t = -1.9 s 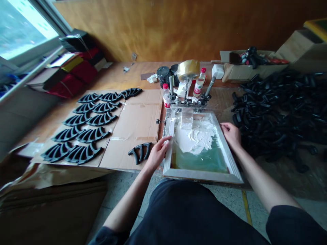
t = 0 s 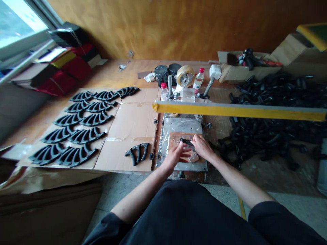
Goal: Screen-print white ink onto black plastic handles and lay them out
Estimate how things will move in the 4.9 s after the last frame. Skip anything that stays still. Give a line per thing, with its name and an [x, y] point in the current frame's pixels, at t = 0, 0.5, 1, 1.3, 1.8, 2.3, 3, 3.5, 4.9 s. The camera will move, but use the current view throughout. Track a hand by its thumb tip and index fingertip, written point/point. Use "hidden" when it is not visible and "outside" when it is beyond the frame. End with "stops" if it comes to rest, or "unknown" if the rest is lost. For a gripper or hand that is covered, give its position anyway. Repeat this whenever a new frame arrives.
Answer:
aluminium screen-printing frame with yellow edge: [220, 110] [220, 110] [220, 110] [217, 109] [195, 144] [192, 142] [193, 144] [217, 112] [217, 110]
ink-covered squeegee: [188, 96] [188, 96] [188, 96] [188, 96] [188, 96] [185, 144] [187, 126] [189, 97] [189, 97]
black plastic handle: [187, 142] [124, 162] [130, 159] [126, 160] stops
black plastic handle: hidden [223, 142] [186, 141] [184, 142] hidden hidden hidden [189, 143] [133, 150]
left hand: [183, 139]/[187, 143] [130, 158]/[135, 164] [137, 145]/[136, 156] [154, 105]/[165, 113] [167, 143]/[168, 138] [170, 148]/[168, 142] [170, 145]/[167, 138] [159, 114]/[168, 113] [141, 140]/[138, 148]
right hand: [190, 144]/[191, 145] [226, 138]/[220, 138] [190, 143]/[183, 141] [185, 145]/[180, 140] [217, 124]/[217, 121] [190, 144]/[188, 146] [187, 129]/[184, 117] [197, 137]/[199, 137] [196, 138]/[201, 138]

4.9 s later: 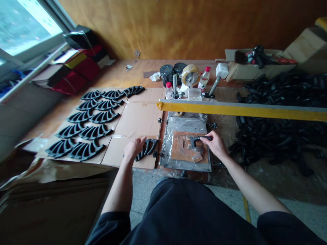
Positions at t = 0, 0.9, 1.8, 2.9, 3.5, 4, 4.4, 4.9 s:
aluminium screen-printing frame with yellow edge: [222, 110] [202, 145] [197, 143] [208, 108] stops
ink-covered squeegee: [195, 95] [195, 95] [187, 145] [194, 98] stops
black plastic handle: [153, 146] [153, 146] [153, 146] [153, 146] [147, 143] [153, 142] stops
black plastic handle: [148, 146] [148, 146] [148, 146] [148, 146] [132, 143] [129, 137] [131, 136] [134, 136]
black plastic handle: [144, 148] [144, 148] [144, 148] [144, 148] [144, 148] [144, 148] [114, 132] [120, 133]
black plastic handle: [140, 154] [140, 154] [140, 154] [140, 154] [140, 154] [140, 154] [138, 141] [138, 142]
black plastic handle: [138, 147] [131, 152] [131, 152] [131, 152] [131, 152] [131, 152] [130, 142] [130, 143]
black plastic handle: [200, 140] hidden hidden [183, 142] [147, 145] [123, 147] stops
left hand: [146, 138]/[142, 146] [170, 137]/[174, 135] [174, 146]/[171, 140] [185, 147]/[190, 149] unknown
right hand: [200, 138]/[205, 138] [222, 130]/[219, 128] [194, 146]/[188, 146] [188, 145]/[190, 146] [143, 153]/[146, 150] [140, 153]/[140, 148] stops

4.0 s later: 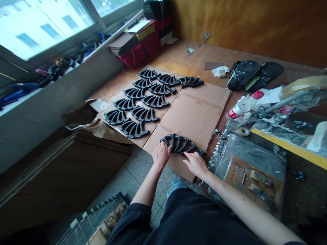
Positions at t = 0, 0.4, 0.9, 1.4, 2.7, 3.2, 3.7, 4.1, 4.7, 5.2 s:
black plastic handle: [192, 148] [192, 147] [192, 147] [192, 147] [193, 95] stops
black plastic handle: [185, 144] [186, 144] [186, 144] [186, 144] [189, 94] stops
black plastic handle: [179, 143] [180, 141] [180, 142] [180, 141] [185, 92] stops
black plastic handle: [173, 142] [173, 140] [173, 141] [174, 139] [181, 90] stops
black plastic handle: [167, 142] [166, 140] [166, 141] [167, 140] [176, 90] stops
left hand: [172, 147]/[167, 145] [185, 156]/[182, 143] [185, 157]/[182, 145] [183, 154]/[181, 146] [189, 100]/[187, 96] [191, 107]/[186, 100] unknown

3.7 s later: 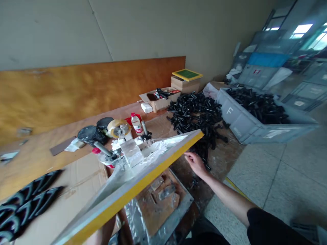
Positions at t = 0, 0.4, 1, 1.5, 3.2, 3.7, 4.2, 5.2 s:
aluminium screen-printing frame with yellow edge: [141, 174] [141, 174] [141, 174] [141, 174] [166, 193] [161, 189] [162, 188] [159, 149]
ink-covered squeegee: [132, 152] [132, 152] [132, 152] [132, 152] [132, 152] [151, 192] [156, 205] [127, 152]
right hand: [186, 157]/[183, 155] [222, 131]/[222, 130] [200, 135]/[200, 133] [194, 138]/[193, 137] unknown

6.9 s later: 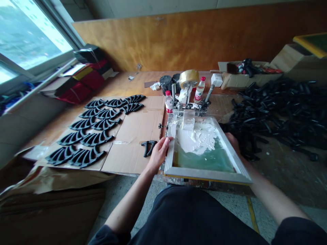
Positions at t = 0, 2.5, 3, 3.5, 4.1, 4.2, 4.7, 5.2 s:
aluminium screen-printing frame with yellow edge: [201, 146] [223, 112] [222, 109] [198, 147] [195, 146] [196, 146] [196, 147] [222, 108]
ink-covered squeegee: [189, 120] [189, 120] [189, 120] [189, 120] [191, 153] [193, 151] [188, 130] [190, 98]
black plastic handle: hidden [218, 140] [187, 146] hidden hidden hidden hidden [192, 146]
left hand: [168, 140]/[173, 139] [143, 149]/[141, 155] [163, 112]/[171, 117] [173, 146]/[172, 141] [174, 149]/[172, 144] [174, 149]/[172, 144] [174, 149]/[171, 141] [163, 113]/[171, 112]
right hand: [217, 136]/[212, 136] [217, 146]/[216, 145] [189, 146]/[186, 148] [218, 133]/[215, 132] [195, 152]/[192, 155] [195, 152]/[193, 154] [187, 137]/[183, 128] [200, 139]/[204, 141]

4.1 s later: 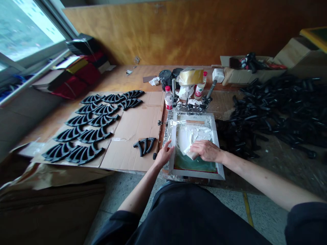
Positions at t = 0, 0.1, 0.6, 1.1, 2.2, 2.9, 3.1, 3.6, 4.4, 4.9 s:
aluminium screen-printing frame with yellow edge: [195, 144] [195, 143] [196, 144] [224, 105] [223, 107] [199, 145] [196, 143] [195, 144] [214, 126] [218, 112]
ink-covered squeegee: [192, 152] [194, 150] [189, 128] [192, 94] [192, 94] [192, 94] [189, 125] [194, 146] [194, 101] [194, 101]
black plastic handle: hidden hidden hidden [192, 144] hidden [135, 149] stops
black plastic handle: hidden hidden hidden hidden [196, 142] hidden hidden hidden [190, 142] [179, 145]
left hand: [173, 147]/[172, 141] [173, 147]/[172, 141] [174, 147]/[171, 139] [163, 110]/[171, 109] unknown
right hand: [196, 150]/[192, 153] [195, 150]/[194, 152] [187, 134]/[183, 126] [201, 137]/[204, 139] [200, 142]/[194, 140] [219, 129]/[215, 127] [196, 126]/[198, 115] [198, 148]/[194, 150] [222, 112]/[221, 113] [186, 147]/[186, 148]

